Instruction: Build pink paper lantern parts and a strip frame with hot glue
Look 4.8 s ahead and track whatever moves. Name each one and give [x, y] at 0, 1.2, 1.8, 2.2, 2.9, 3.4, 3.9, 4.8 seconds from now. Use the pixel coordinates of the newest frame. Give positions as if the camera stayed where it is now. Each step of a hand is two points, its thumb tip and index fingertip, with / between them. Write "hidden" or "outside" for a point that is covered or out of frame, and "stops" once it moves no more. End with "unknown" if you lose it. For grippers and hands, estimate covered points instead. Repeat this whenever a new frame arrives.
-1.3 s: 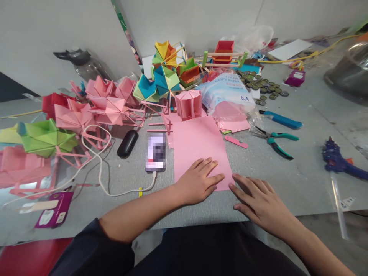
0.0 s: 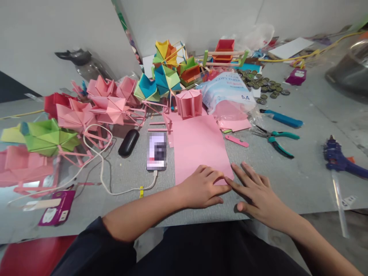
left hand: [224, 204]/[230, 188] [220, 185]/[223, 179] [223, 196]/[224, 186] [222, 192]/[223, 186] [210, 179]/[219, 170] [212, 182]/[213, 160] [211, 179]/[212, 169] [212, 209]/[210, 183]
right hand: [232, 207]/[224, 178] [229, 204]/[225, 182] [221, 204]/[219, 174] [226, 205]/[221, 179] [215, 217]/[214, 176] [210, 219]/[212, 171] [208, 218]/[210, 168] [206, 219]/[208, 168]

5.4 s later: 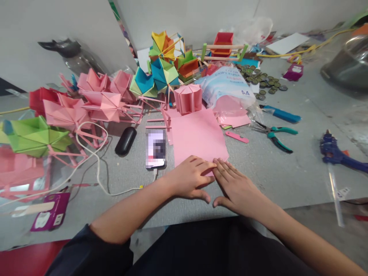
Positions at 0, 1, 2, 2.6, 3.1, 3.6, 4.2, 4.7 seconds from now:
pink paper sheet: [199, 143] [199, 144] [198, 142] [199, 142] [208, 160] [208, 159] stops
left hand: [213, 205]/[213, 180] [203, 168]/[212, 158] [207, 171]/[206, 170] [208, 172]/[206, 172] [216, 188]/[215, 180] [215, 186]/[214, 175] [210, 179]/[215, 162] [210, 177]/[214, 158]
right hand: [210, 206]/[210, 165] [211, 208]/[208, 166] [210, 181]/[202, 163] [212, 164]/[210, 167] [224, 187]/[221, 190] [224, 208]/[217, 185] [220, 219]/[213, 178] [216, 218]/[209, 173]

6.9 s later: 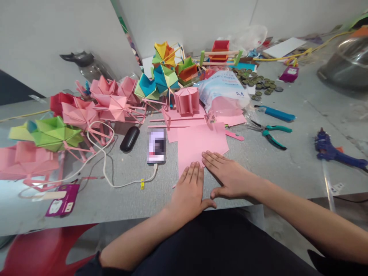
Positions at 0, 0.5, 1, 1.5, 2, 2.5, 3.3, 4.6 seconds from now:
pink paper sheet: [202, 148] [201, 146] [208, 153] [211, 160] [210, 157] [210, 153] [206, 150] [211, 162]
left hand: [218, 203]/[202, 167] [215, 198]/[199, 163] [217, 206]/[204, 173] [225, 232]/[208, 180] [227, 215]/[208, 174] [223, 211]/[204, 165] [217, 187]/[202, 159] [224, 212]/[204, 169]
right hand: [208, 200]/[201, 160] [209, 162]/[207, 161] [213, 169]/[213, 171] [216, 195]/[211, 176] [211, 203]/[205, 165] [215, 197]/[210, 167] [207, 179]/[204, 153] [215, 184]/[211, 167]

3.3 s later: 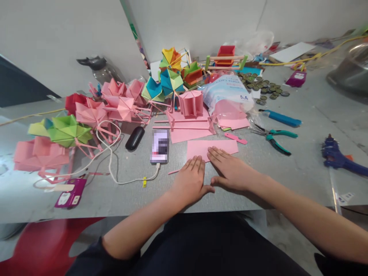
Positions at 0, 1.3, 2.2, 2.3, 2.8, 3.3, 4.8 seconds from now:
pink paper sheet: [208, 152] [212, 164] [206, 157] [205, 158] [202, 154] [204, 156] [189, 168]
left hand: [217, 189]/[203, 161] [224, 214]/[205, 170] [217, 190]/[202, 154] [213, 182]/[200, 153] [207, 169]/[196, 152] [202, 163]/[199, 157] [166, 142]/[165, 144]
right hand: [208, 180]/[206, 154] [216, 186]/[212, 169] [210, 180]/[204, 158] [208, 178]/[204, 156] [203, 176]/[202, 149] [207, 155]/[206, 155] [202, 181]/[204, 187]

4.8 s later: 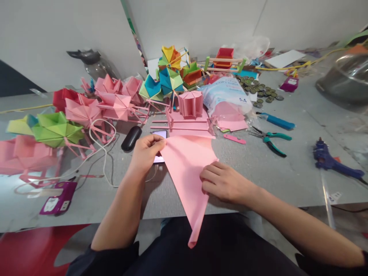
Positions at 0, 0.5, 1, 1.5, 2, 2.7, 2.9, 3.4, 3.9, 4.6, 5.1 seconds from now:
pink paper sheet: [190, 170] [188, 184] [199, 166] [212, 170] [212, 176] [212, 168] [210, 166] [210, 166] [211, 167] [212, 167] [215, 167]
left hand: [167, 143]/[165, 145] [163, 139]/[161, 141] [176, 142]/[172, 135] [186, 185]/[194, 185] [184, 163]/[186, 169] [191, 173]/[192, 174] [193, 176]/[198, 175] [202, 183]/[197, 178] [208, 189]/[202, 172] [207, 185]/[200, 169] [205, 183]/[206, 168]
right hand: [203, 183]/[205, 189] [208, 201]/[209, 208] [215, 197]/[214, 201] [205, 192]/[200, 193] [209, 196]/[204, 199] [214, 188]/[204, 188] [211, 189]/[206, 194] [211, 194]/[208, 195] [213, 200]/[210, 197] [214, 200]/[214, 202] [217, 201]/[215, 203]

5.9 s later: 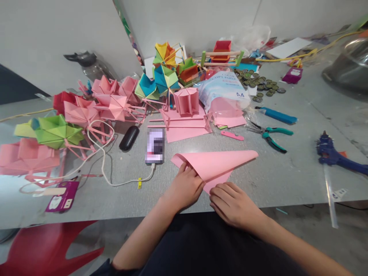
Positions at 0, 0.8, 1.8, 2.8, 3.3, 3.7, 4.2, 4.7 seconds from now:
pink paper sheet: [213, 166] [213, 166] [205, 161] [204, 161] [204, 161] [205, 161] [206, 171] [205, 177]
left hand: [203, 182]/[204, 182] [206, 182]/[207, 176] [207, 182]/[201, 171] [207, 183]/[202, 171] [207, 183]/[202, 171] [208, 183]/[202, 171] [163, 153]/[160, 149] [165, 150]/[159, 140]
right hand: [212, 199]/[211, 202] [213, 194]/[209, 190] [217, 197]/[211, 189] [218, 197]/[211, 189] [217, 197]/[211, 189] [217, 197]/[209, 189] [217, 195]/[211, 189] [218, 194]/[211, 188]

